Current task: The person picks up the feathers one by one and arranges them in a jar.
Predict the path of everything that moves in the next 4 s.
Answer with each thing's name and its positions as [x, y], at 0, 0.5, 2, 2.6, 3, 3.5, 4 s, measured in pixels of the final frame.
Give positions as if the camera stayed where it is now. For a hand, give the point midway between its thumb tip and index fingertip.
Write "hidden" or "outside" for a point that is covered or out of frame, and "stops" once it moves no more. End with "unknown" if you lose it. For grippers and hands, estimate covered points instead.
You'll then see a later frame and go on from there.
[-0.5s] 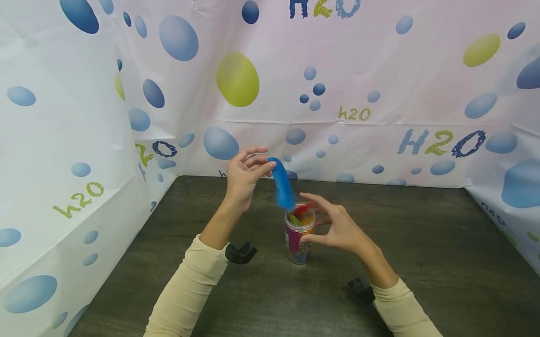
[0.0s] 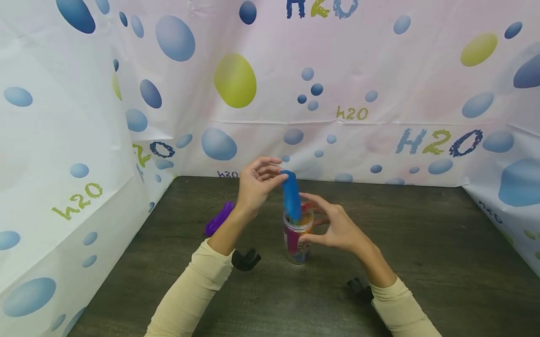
blue feather: [291, 196] [292, 209] [293, 237] stops
purple feather: [220, 218] [220, 218] [220, 218] [220, 218] [220, 218] [227, 208] [233, 213]
left hand: [283, 169] [289, 186] [249, 183] [240, 195] [238, 201] stops

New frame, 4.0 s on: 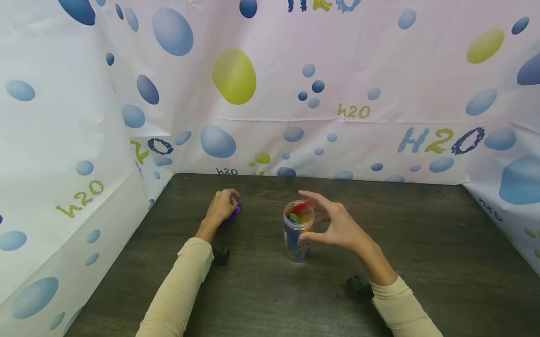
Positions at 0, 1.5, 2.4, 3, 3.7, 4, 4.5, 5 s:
purple feather: [230, 214] [242, 211] [249, 205] [258, 194] [285, 191] [286, 191] [286, 199] [294, 207]
left hand: [236, 201] [237, 187] [238, 174] [242, 158] [262, 157] [264, 159] [267, 162] [274, 170]

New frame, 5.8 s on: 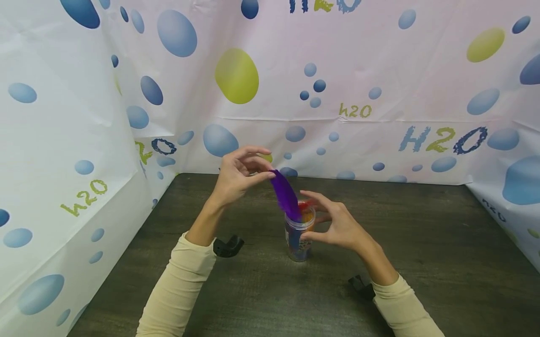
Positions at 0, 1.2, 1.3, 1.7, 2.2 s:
purple feather: [287, 198] [294, 223] [294, 226] [294, 234] [294, 234]
left hand: [271, 167] [290, 192] [292, 195] [296, 204] [298, 204]

